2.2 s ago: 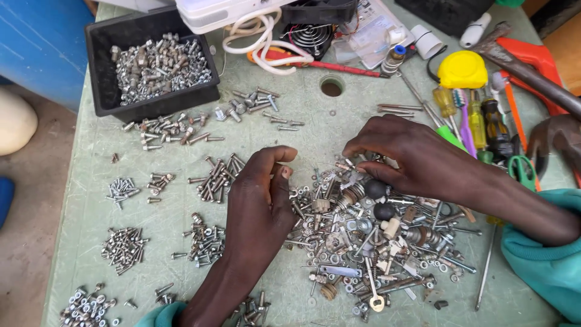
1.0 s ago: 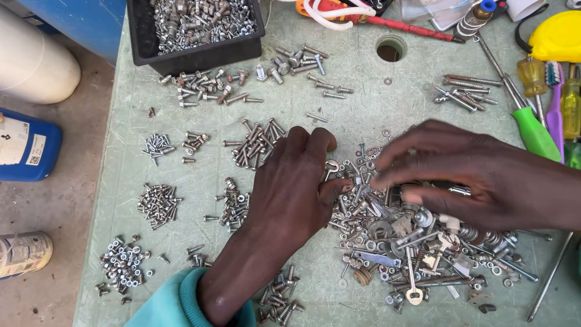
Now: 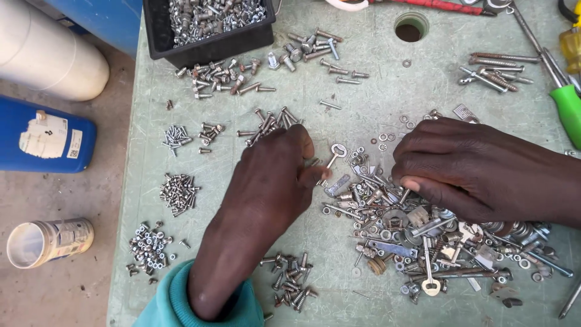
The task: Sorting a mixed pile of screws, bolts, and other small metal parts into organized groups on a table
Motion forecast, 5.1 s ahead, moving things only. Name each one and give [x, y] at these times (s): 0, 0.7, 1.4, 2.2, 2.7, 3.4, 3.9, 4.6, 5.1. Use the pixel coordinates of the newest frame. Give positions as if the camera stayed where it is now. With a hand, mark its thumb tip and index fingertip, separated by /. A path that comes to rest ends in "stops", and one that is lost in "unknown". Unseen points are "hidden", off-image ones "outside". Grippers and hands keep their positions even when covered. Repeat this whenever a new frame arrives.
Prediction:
silver key with oval bow: [331, 162] [345, 158] hidden hidden hidden hidden hidden hidden hidden
long thin screw: hidden [331, 155] hidden hidden [296, 134] stops
left hand: [324, 170]/[306, 161] [321, 166]/[326, 152] [382, 158]/[374, 136] [329, 166]/[345, 159] [308, 188]/[348, 187] [376, 184]/[376, 170] [347, 151]/[339, 136] [375, 176]/[369, 175] [384, 167]/[376, 163]
right hand: [407, 185]/[409, 187] [406, 186]/[411, 183] [461, 121]/[458, 111] [453, 124]/[449, 113] [403, 222]/[394, 217] [406, 187]/[393, 173] [383, 113]/[376, 100] [426, 187]/[419, 180] [406, 181]/[420, 185]

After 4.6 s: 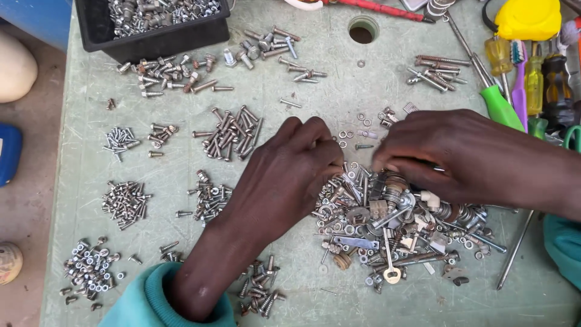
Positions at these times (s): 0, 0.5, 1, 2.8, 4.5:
left hand: [337, 171]/[331, 170] [345, 161]/[337, 157] [337, 205]/[358, 181] unknown
right hand: [384, 179]/[377, 173] [365, 174]/[378, 178] [395, 122]/[400, 128] outside [442, 225]/[432, 219]

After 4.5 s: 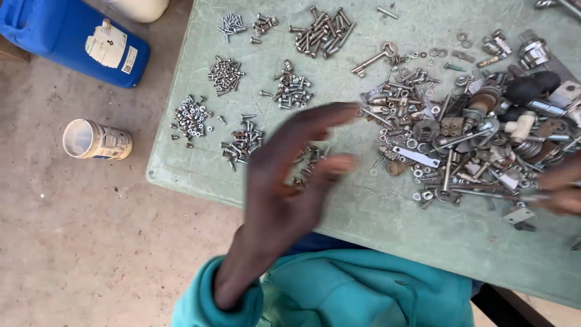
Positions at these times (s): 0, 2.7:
left hand: [361, 171]/[360, 122] [273, 151]/[276, 150]
right hand: [507, 193]/[498, 186] [473, 146]/[456, 139]

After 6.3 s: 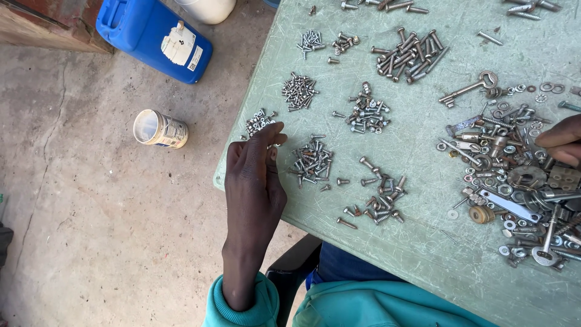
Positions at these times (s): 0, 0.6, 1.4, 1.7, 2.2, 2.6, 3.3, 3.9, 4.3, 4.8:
left hand: [263, 169]/[283, 129] [479, 198]/[513, 188] [461, 99]/[541, 65] [456, 105]/[532, 67] [510, 78]/[530, 71] [523, 24]/[540, 12] [408, 98]/[414, 93] [446, 69]/[456, 61] [274, 95]/[277, 90] [281, 133]/[284, 128]

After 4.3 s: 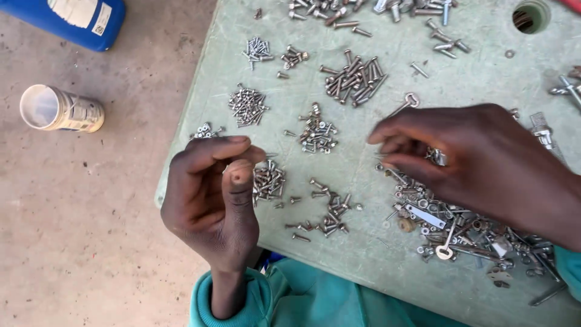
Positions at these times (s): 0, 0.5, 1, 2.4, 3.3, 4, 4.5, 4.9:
small bolt with nut and washers: hidden hidden hidden hidden [460, 118] [447, 127] [446, 133] [454, 131]
left hand: [239, 165]/[238, 147] [243, 185]/[244, 172] [396, 176]/[400, 159] [235, 202]/[232, 186] [413, 144]/[421, 115] [390, 144]/[405, 114] [414, 145]/[425, 115] [463, 134]/[464, 130]
right hand: [389, 170]/[372, 142] [468, 142]/[453, 110] [494, 161]/[448, 144] [448, 138]/[430, 117] [469, 127]/[451, 107] [454, 129]/[449, 125] [449, 147]/[443, 131] [464, 137]/[457, 130]

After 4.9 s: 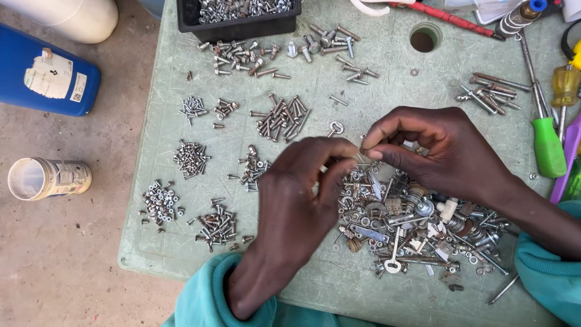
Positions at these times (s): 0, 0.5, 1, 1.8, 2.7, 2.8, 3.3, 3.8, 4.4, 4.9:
small bolt with nut and washers: [362, 152] hidden hidden [360, 158] [360, 169] [359, 168] [358, 166] [360, 173] stops
left hand: [350, 160]/[352, 155] [322, 169]/[325, 160] [324, 160]/[332, 147] [349, 161]/[352, 149] [356, 174]/[360, 165] [359, 177]/[358, 163] [354, 182]/[357, 163] [358, 184]/[354, 172] [361, 187]/[365, 167] [356, 180]/[348, 183]
right hand: [371, 156]/[365, 150] [350, 182]/[336, 178] [349, 178]/[341, 166] [371, 150]/[373, 171] [371, 157]/[382, 186] [372, 158]/[385, 185] [370, 167]/[378, 179] [376, 172]/[373, 176] [378, 171]/[378, 183] [369, 179]/[371, 181]

